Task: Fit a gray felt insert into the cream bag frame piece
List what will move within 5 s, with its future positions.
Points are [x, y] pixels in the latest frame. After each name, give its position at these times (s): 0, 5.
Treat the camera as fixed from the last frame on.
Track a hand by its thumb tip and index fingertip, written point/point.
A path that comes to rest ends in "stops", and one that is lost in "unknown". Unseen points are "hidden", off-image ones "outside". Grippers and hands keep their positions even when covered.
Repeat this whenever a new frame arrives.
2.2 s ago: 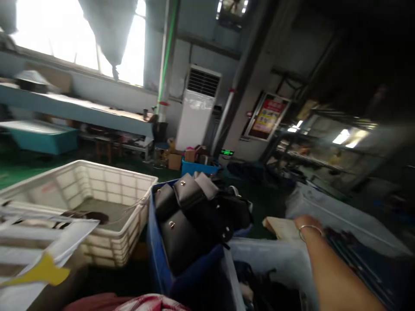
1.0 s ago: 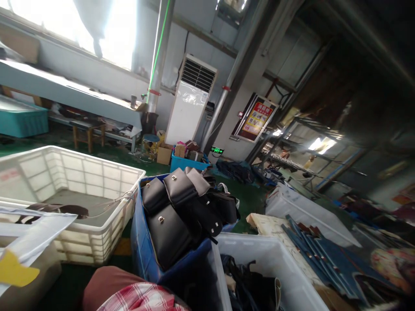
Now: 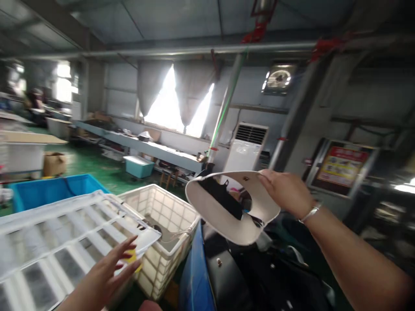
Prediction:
black bag body with cream lining: [233, 207] outside
right hand: [259, 176]/[260, 179] [97, 309]/[108, 310]

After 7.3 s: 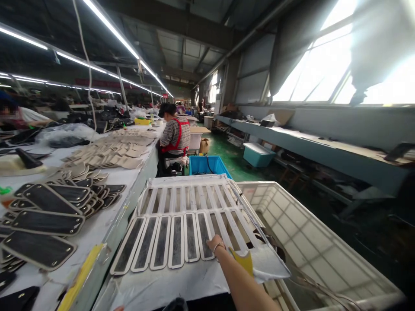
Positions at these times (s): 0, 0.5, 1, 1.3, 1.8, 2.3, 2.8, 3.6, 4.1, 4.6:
cream-edged gray felt insert: hidden [207, 229] [221, 226] [189, 282] outside outside outside outside outside outside

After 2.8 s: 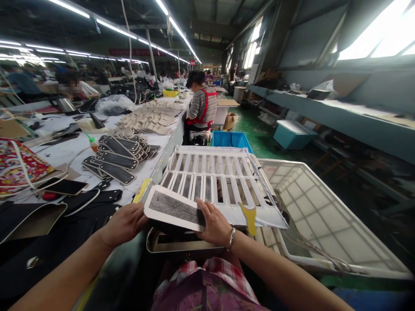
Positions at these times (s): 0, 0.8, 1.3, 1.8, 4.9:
cream-edged gray felt insert: [176, 209] [183, 232] [184, 237] [194, 235] hidden
left hand: [150, 216]/[150, 220] [148, 228]/[150, 225] [155, 232]/[156, 219] [192, 239]/[197, 235] unknown
right hand: [197, 232]/[197, 200] [210, 243]/[194, 221] [208, 252]/[192, 225] [217, 225]/[214, 207] unknown

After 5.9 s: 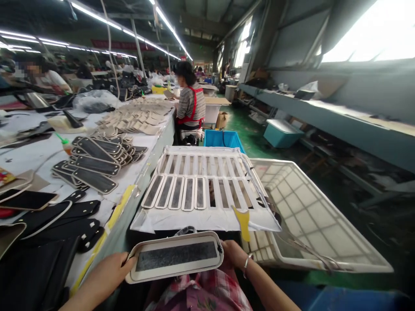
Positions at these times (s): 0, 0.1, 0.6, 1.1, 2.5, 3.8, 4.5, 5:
black bag body with cream lining: [176, 245] [175, 244] [207, 310] [180, 257] [177, 272] stops
right hand: [217, 236]/[215, 252] [219, 233]/[221, 248] [220, 249]/[219, 252] [218, 249]/[219, 256] [220, 246]/[221, 254] stops

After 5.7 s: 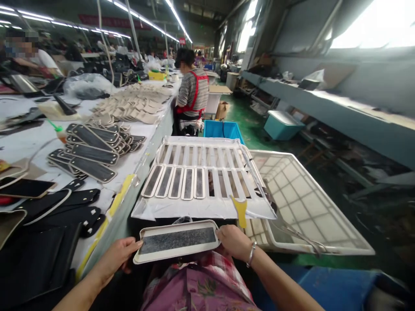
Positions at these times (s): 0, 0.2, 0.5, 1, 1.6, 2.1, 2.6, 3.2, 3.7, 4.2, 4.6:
black bag body with cream lining: [180, 257] [179, 258] [176, 231] [176, 229] [175, 228] [175, 227] [175, 227] [173, 227] [177, 227] stops
left hand: [146, 238]/[135, 251] [147, 241]/[137, 253] [195, 261]/[201, 238] [194, 258]/[201, 236] [193, 256]/[200, 236] [196, 260]/[201, 236] [194, 258]/[201, 236] [195, 258]/[200, 235] [190, 266]/[194, 228] [142, 238]/[133, 245] [144, 235]/[145, 230]
right hand: [217, 229]/[221, 241] [218, 237]/[220, 242] [218, 224]/[218, 248] [217, 230]/[219, 241] [217, 235]/[219, 242] [219, 227]/[220, 236] [215, 227]/[219, 237] [214, 226]/[218, 233] [210, 232]/[217, 237] [210, 232]/[216, 237] [211, 229]/[211, 221]

